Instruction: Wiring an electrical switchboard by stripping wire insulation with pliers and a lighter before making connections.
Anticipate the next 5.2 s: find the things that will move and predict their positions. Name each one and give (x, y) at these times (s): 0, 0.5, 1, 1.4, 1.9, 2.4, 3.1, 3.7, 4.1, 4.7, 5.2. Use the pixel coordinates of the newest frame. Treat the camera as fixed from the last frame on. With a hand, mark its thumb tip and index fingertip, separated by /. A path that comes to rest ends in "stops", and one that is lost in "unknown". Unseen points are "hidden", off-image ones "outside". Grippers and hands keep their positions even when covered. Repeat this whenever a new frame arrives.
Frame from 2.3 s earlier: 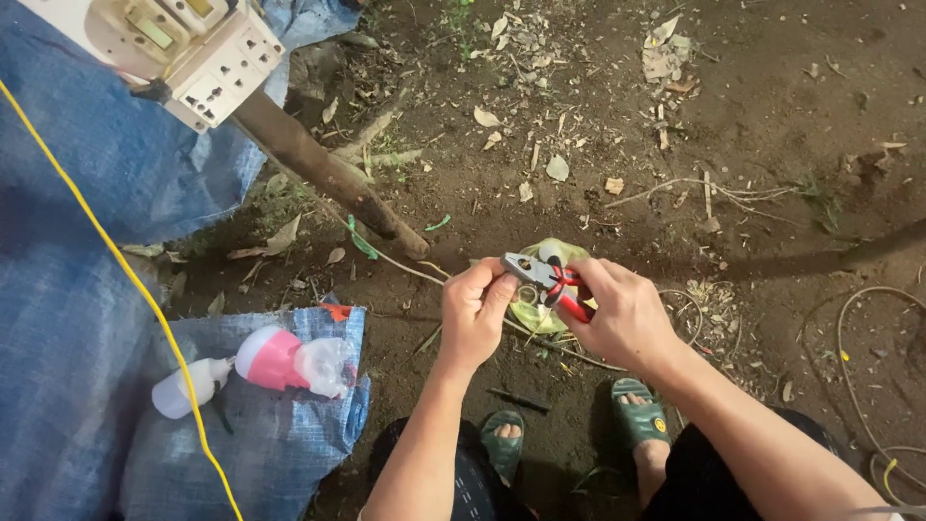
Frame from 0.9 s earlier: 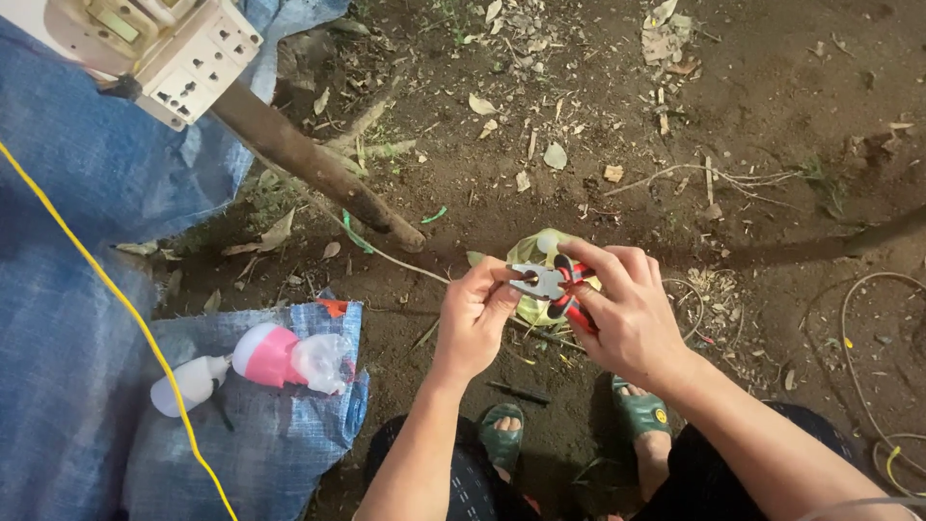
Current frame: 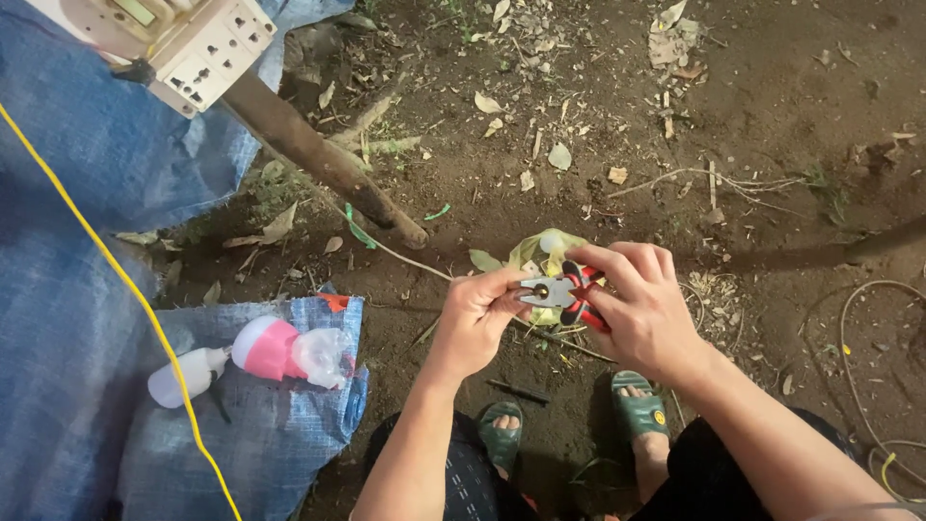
red-handled pliers: (566, 294) (563, 280) (563, 289) (565, 281) (563, 284) (566, 292) (565, 292) (567, 291) (579, 287) (575, 277) (574, 279)
thin yellow wire: (518, 292) (512, 269) (516, 281) (520, 271) (514, 272) (519, 283) (514, 283) (518, 285) (531, 282) (531, 273) (528, 288)
left hand: (531, 291)/(542, 297) (528, 269)/(534, 276) (534, 286)/(536, 296) (529, 275)/(537, 285) (528, 275)/(534, 290) (530, 285)/(534, 311) (525, 284)/(536, 303) (538, 286)/(542, 301) (528, 280)/(540, 294) (527, 277)/(544, 276) (552, 305)/(545, 278)
right hand: (584, 309)/(591, 298) (591, 301)/(595, 299) (582, 306)/(590, 304) (581, 303)/(590, 296) (580, 305)/(591, 303) (583, 307)/(592, 304) (584, 307)/(595, 304) (587, 304)/(599, 300) (587, 332)/(577, 313) (594, 297)/(600, 280) (603, 290)/(597, 280)

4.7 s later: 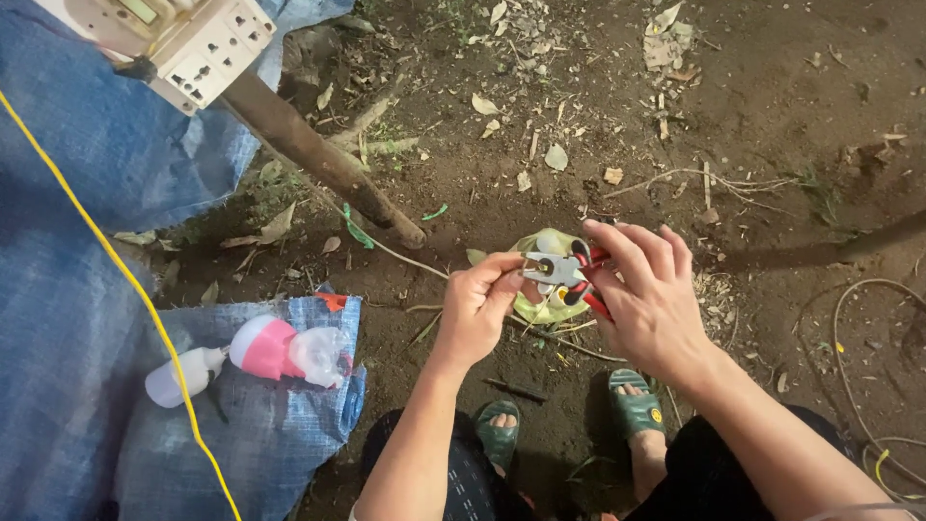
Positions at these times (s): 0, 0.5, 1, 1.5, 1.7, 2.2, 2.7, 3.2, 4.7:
red-handled pliers: (570, 272) (570, 274) (564, 274) (560, 283) (557, 282) (554, 291) (580, 256) (559, 255) (546, 365)
thin yellow wire: (527, 268) (524, 282) (524, 272) (523, 280) (523, 276) (521, 288) (489, 260) (488, 257) (494, 253)
left hand: (523, 272)/(539, 271) (547, 299)/(540, 272) (542, 285)/(546, 265) (536, 293)/(539, 282) (542, 288)/(539, 278) (544, 298)/(533, 296) (489, 271)/(506, 249) (483, 268)/(505, 255) (495, 244)/(507, 257)
right hand: (589, 292)/(595, 276) (597, 285)/(592, 275) (591, 298)/(577, 276) (586, 309)/(565, 270) (579, 315)/(562, 275) (576, 324)/(561, 293) (591, 307)/(581, 266) (584, 290)/(573, 268) (582, 296)/(600, 286)

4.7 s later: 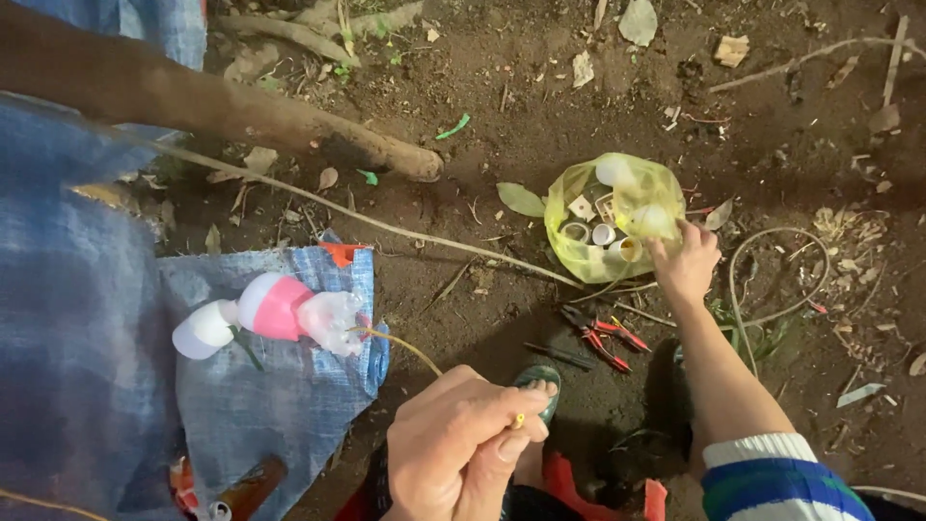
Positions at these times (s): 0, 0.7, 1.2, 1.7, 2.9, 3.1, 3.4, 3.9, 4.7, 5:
thin yellow wire: (515, 420) (540, 399) (539, 374) (528, 368) (513, 260) (428, 186) (385, 261) (335, 278) (573, 257) (592, 257)
orange lighter: hidden hidden hidden hidden (627, 227) (586, 265) hidden hidden (636, 294) (633, 266)
yellow plastic bag of electrical parts: (615, 219) (620, 218) (618, 219) (619, 220) (605, 272) stops
left hand: (515, 427)/(542, 403) (540, 400)/(564, 383) (536, 380)/(556, 362) (522, 384)/(538, 350) (497, 270)/(518, 260) (427, 209)/(438, 195) (335, 198)/(338, 190) (215, 183)/(229, 175) (558, 280)/(576, 270) (571, 281)/(587, 273)
right hand: (653, 239)/(680, 223) (685, 226)/(658, 230) (668, 234)/(676, 209) (660, 246)/(680, 221) (616, 231)/(631, 219) (553, 274)/(568, 260) outside outside (645, 222)/(600, 282) (646, 242)/(603, 263)

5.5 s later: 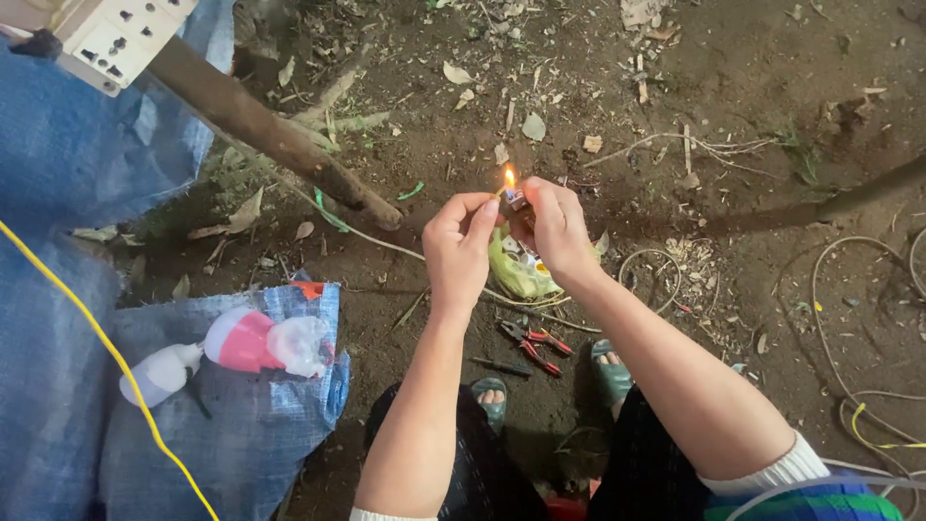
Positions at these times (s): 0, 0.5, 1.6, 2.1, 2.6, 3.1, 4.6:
thin yellow wire: (498, 195) (497, 201) (502, 207) (498, 209) (493, 207) (493, 207) (456, 244)
orange lighter: (518, 208) (520, 210) (522, 213) (520, 215) (515, 211) (516, 211) (569, 263)
left hand: (493, 202)/(498, 201) (489, 209)/(493, 209) (490, 213)/(503, 226) (490, 213)/(493, 226) (484, 213)/(484, 220) (489, 212)/(485, 220) (444, 245)/(444, 258)
right hand: (526, 191)/(511, 215) (530, 191)/(514, 217) (526, 192)/(511, 218) (529, 195)/(512, 224) (530, 194)/(518, 216) (524, 193)/(515, 220) (570, 272)/(578, 256)

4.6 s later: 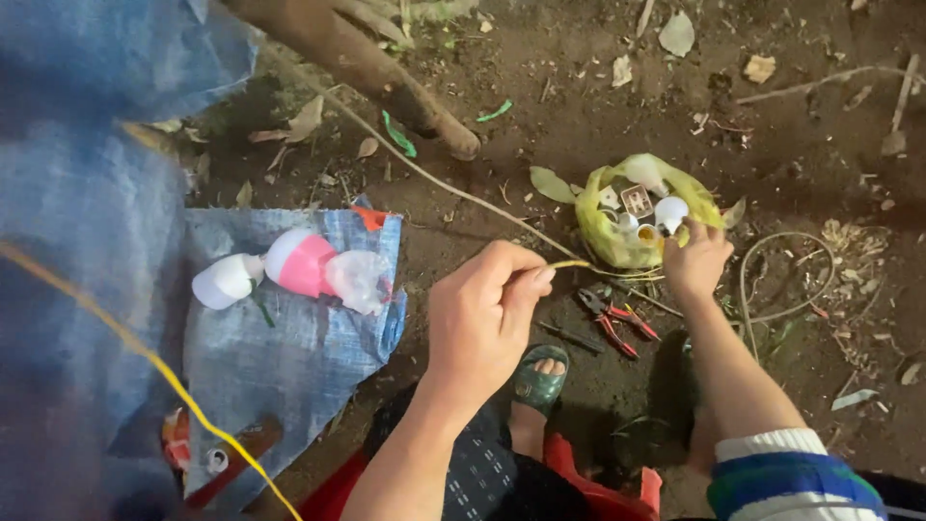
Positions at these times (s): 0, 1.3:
red-handled pliers: (613, 317) (658, 294)
left hand: (550, 268)/(545, 278) (550, 271)/(566, 270)
right hand: (673, 244)/(687, 225) (675, 317)/(670, 304)

